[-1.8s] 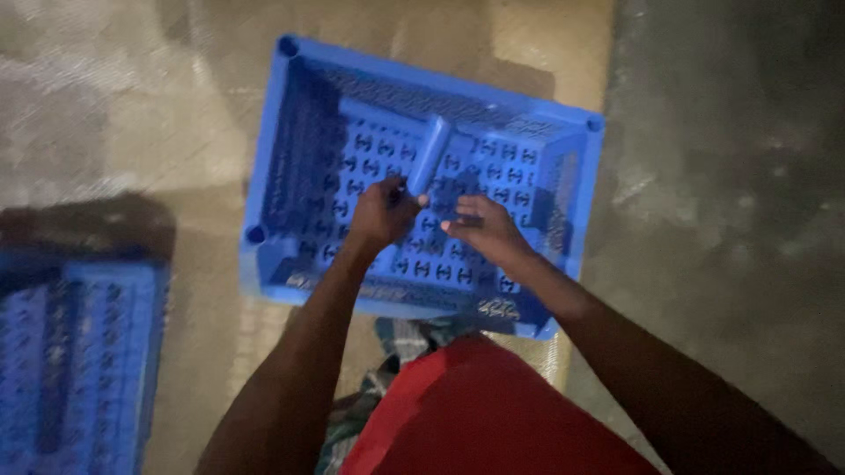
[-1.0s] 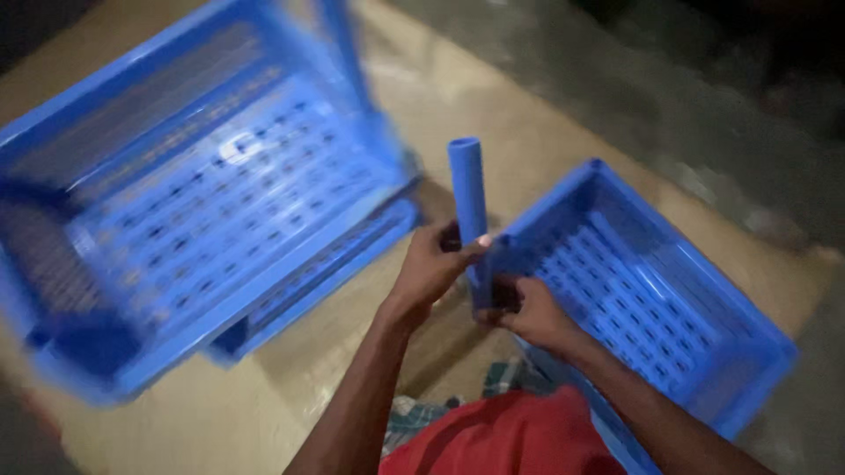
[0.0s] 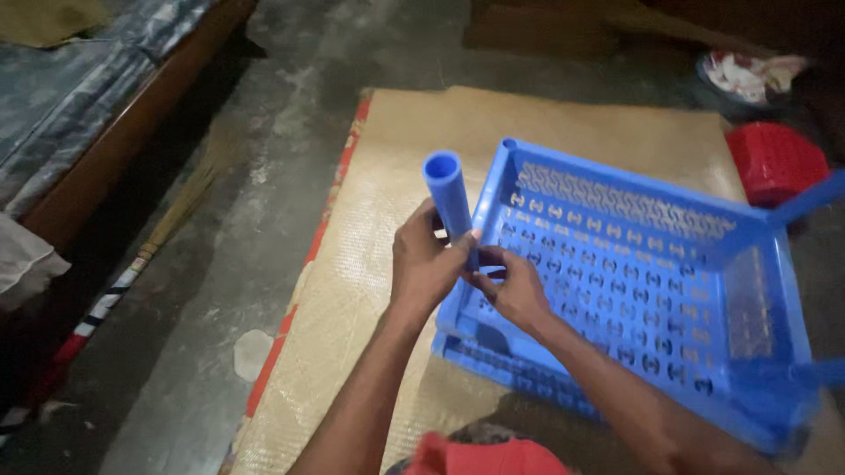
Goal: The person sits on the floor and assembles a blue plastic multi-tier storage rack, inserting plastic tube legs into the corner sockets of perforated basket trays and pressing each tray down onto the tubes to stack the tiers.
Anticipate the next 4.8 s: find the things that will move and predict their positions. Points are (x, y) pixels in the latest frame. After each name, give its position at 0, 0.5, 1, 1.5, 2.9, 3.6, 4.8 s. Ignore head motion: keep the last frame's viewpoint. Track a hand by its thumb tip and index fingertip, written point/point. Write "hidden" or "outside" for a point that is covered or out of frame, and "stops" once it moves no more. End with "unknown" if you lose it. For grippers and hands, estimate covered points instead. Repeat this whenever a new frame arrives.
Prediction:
blue plastic tube leg: (456, 214) (435, 208) (488, 222) (487, 213) (501, 217) (498, 225) (497, 237)
left hand: (476, 233)/(458, 212) (458, 226)/(437, 207) (483, 240)/(476, 216) (523, 199)/(502, 209) (543, 202)/(514, 214) (534, 204)/(517, 222) (514, 254)/(504, 249)
right hand: (469, 278)/(474, 254) (456, 274)/(458, 252) (467, 278)/(470, 258) (463, 283)/(469, 266) (450, 287)/(464, 270) (451, 296)/(467, 274) (453, 301)/(466, 272)

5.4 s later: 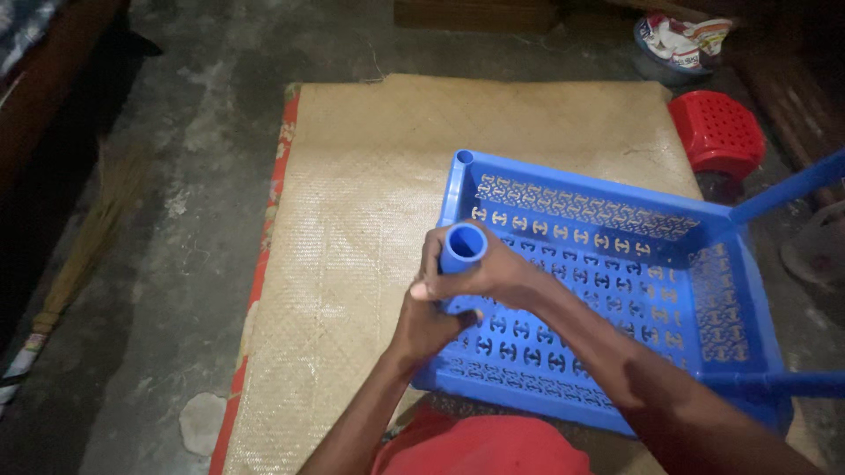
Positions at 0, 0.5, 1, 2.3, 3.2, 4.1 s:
blue plastic tube leg: (458, 259) (454, 255) (457, 240) (756, 334) stops
left hand: (470, 317)/(467, 274) (476, 274)/(461, 246) (484, 274)/(466, 234) (634, 436)/(632, 402) outside outside
right hand: (426, 295)/(440, 278) (413, 266)/(437, 268) (411, 254)/(433, 257) (611, 395)/(616, 375) outside outside

